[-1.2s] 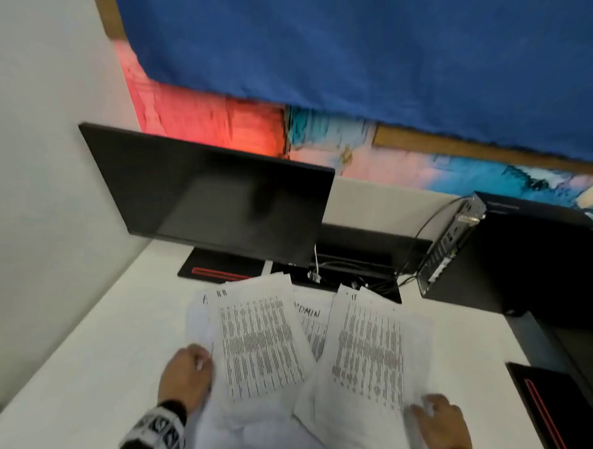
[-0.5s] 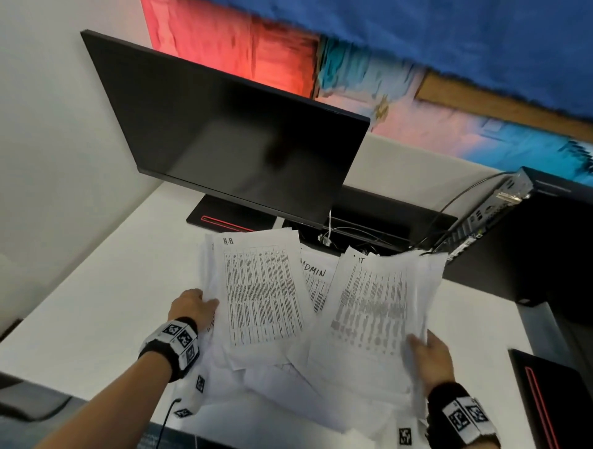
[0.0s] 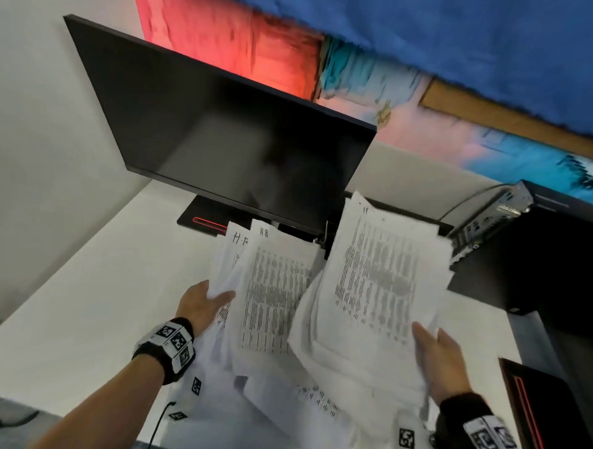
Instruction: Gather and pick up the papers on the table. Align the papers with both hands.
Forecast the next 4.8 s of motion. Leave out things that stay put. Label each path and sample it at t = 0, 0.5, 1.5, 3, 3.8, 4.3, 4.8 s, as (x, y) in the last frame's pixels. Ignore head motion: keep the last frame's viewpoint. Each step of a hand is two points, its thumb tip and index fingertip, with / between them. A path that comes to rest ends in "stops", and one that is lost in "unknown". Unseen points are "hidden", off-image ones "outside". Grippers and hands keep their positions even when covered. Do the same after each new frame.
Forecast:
stack of printed white papers: (329, 310) (311, 307) (357, 176) (303, 226) (297, 251) (289, 265) (285, 278)
left hand: (239, 285)/(212, 289) (266, 322)/(246, 298) (282, 238)/(281, 216) (261, 211)/(258, 194) (244, 248)/(234, 230) (215, 203)/(212, 236) (253, 246)/(234, 234)
right hand: (416, 324)/(412, 320) (342, 344)/(374, 342) (377, 264)/(381, 244) (329, 294)/(363, 284) (336, 282)/(352, 260) (342, 290)/(370, 250) (342, 292)/(341, 285)

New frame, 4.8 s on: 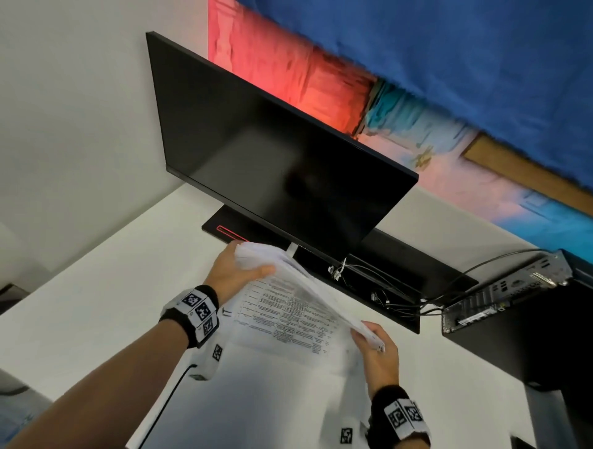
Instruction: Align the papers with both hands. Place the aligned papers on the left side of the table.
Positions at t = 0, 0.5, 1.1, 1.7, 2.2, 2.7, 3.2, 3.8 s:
stack of printed white papers: (298, 305) (314, 290) (309, 291) (314, 289) (314, 288) (319, 278) (318, 289) (272, 280)
left hand: (273, 268)/(256, 252) (264, 260)/(253, 254) (253, 230)/(253, 240) (270, 263)/(264, 250) (265, 265)/(264, 261) (278, 240)/(269, 249) (319, 224)/(312, 217) (227, 279)/(228, 270)
right hand: (353, 332)/(354, 324) (362, 323)/(384, 313) (393, 311)/(383, 308) (356, 329)/(369, 317) (347, 321)/(365, 315) (372, 310)/(418, 275) (351, 286)/(343, 279) (297, 297)/(298, 283)

